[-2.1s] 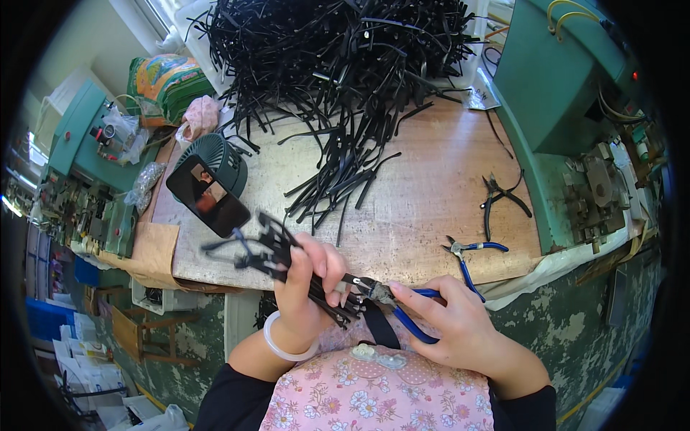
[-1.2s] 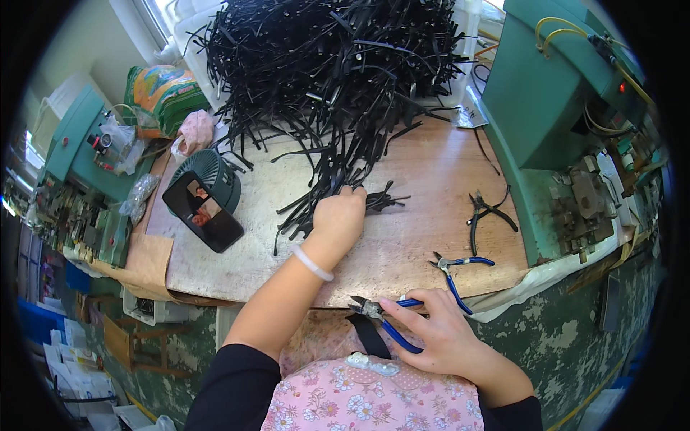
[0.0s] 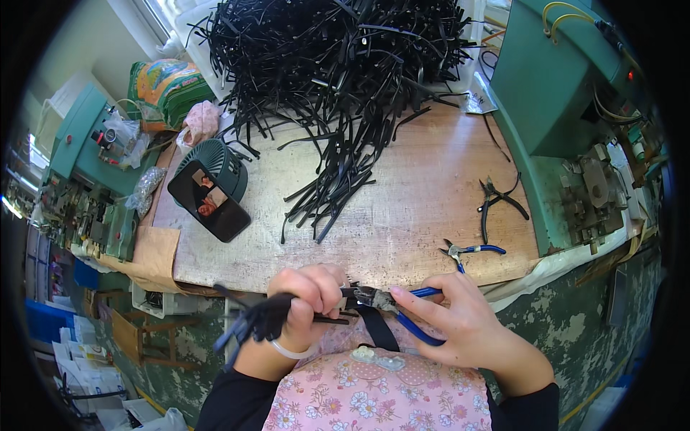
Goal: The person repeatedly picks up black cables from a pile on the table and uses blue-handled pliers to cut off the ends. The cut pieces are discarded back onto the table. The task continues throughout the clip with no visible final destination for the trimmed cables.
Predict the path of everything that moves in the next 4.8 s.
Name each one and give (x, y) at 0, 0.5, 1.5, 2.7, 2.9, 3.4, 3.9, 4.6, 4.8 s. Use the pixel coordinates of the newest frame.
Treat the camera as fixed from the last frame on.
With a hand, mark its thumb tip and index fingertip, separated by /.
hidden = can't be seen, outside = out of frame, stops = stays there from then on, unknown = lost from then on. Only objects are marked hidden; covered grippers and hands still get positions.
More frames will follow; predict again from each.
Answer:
blue-handled cutting pliers: (395, 305) (397, 307) (395, 303) (419, 287) (401, 288) (403, 298) (404, 297) (449, 276) (407, 287)
thick bundle of black plastic strips: (282, 309) (284, 289) (283, 301) (310, 336) (298, 290) (342, 212) (319, 235) (339, 206) (315, 243)
left hand: (293, 310)/(315, 305) (293, 288)/(318, 295) (292, 298)/(318, 297) (333, 344)/(334, 315) (309, 269)/(318, 259) (339, 219)/(343, 209) (327, 211)/(335, 205) (357, 213)/(357, 201) (332, 222)/(333, 243)
right hand: (413, 335)/(392, 294) (417, 336)/(394, 296) (410, 338)/(394, 294) (408, 339)/(412, 267) (405, 324)/(402, 271) (409, 334)/(403, 285) (409, 338)/(404, 283) (434, 326)/(446, 251) (412, 324)/(408, 269)

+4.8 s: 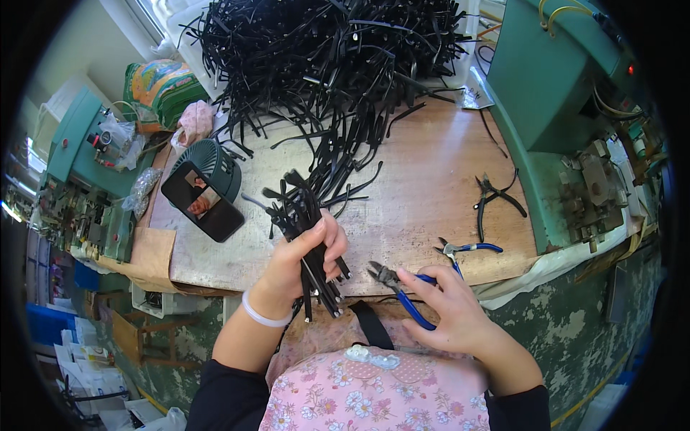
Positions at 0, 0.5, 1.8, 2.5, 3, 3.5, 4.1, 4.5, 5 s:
blue-handled cutting pliers: (400, 287) (388, 304) (407, 321) (402, 304) (398, 311) (398, 289) (381, 302) (386, 303) (379, 299)
thick bundle of black plastic strips: (305, 244) (309, 259) (305, 270) (255, 322) hidden hidden hidden hidden hidden
small bunch of black plastic strips: hidden hidden hidden hidden hidden (304, 207) (319, 225) (281, 261) (309, 291)
left hand: (321, 222)/(324, 242) (312, 232)/(319, 261) (287, 236)/(308, 263) (269, 333)/(268, 323) (340, 207)/(337, 201) (318, 206)/(321, 241) (328, 225)/(329, 274) (294, 261)/(321, 287) (290, 288)/(322, 294)
right hand: (406, 324)/(401, 269) (410, 329)/(385, 297) (400, 357)/(395, 299) (413, 331)/(399, 292) (408, 343)/(398, 300) (401, 326)/(397, 268) (406, 331)/(383, 294) (410, 334)/(383, 295) (399, 334)/(376, 290)

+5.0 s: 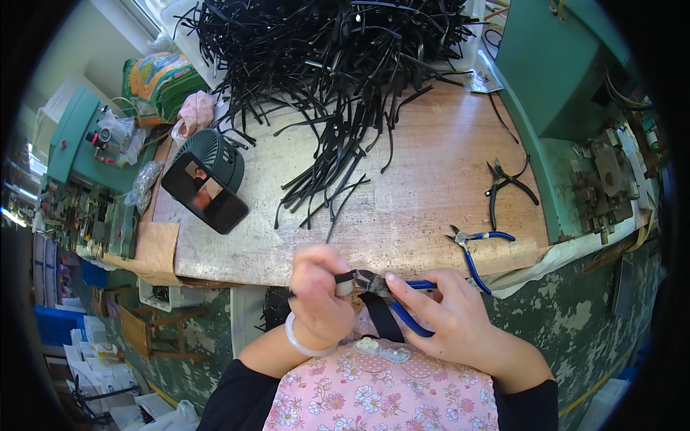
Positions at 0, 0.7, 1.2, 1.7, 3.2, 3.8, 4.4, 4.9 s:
blue-handled cutting pliers: (390, 291) (423, 308) (466, 245) (477, 261) (393, 293) (411, 293) (410, 276) (423, 272)
small bunch of black plastic strips: (318, 284) (295, 231) (349, 206) (366, 257) (278, 294) (282, 241) (355, 189) (343, 205)
left hand: (298, 283)/(331, 288) (297, 231)/(332, 274) (344, 216)/(335, 207) (402, 269)/(378, 231) (282, 282)/(316, 281) (282, 218)/(312, 254) (344, 190)/(350, 179) (347, 198)/(353, 178)
right hand: (411, 327)/(388, 282) (419, 333)/(411, 292) (440, 293)/(440, 261) (442, 317)/(438, 276) (410, 326)/(387, 284) (413, 325)/(402, 272) (416, 314)/(412, 259) (423, 309)/(416, 252)

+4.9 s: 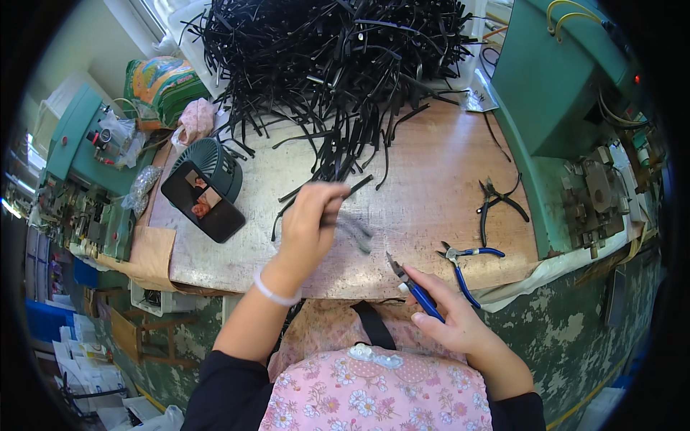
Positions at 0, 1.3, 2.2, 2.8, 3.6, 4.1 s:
blue-handled cutting pliers: (413, 287) (384, 302) (385, 294) (382, 302) (406, 286) (389, 304)
small bunch of black plastic strips: (336, 221) (285, 315) (291, 249) (349, 188) (324, 237) (321, 235)
left hand: (340, 213)/(346, 194) (284, 306)/(317, 305) (300, 230)/(321, 262) (350, 195)/(347, 184) (339, 224)/(359, 220) (329, 222)/(330, 267)
right hand: (413, 322)/(406, 267) (399, 337)/(382, 293) (394, 328)/(384, 279) (394, 336)/(384, 289) (411, 322)/(406, 273) (410, 333)/(387, 294)

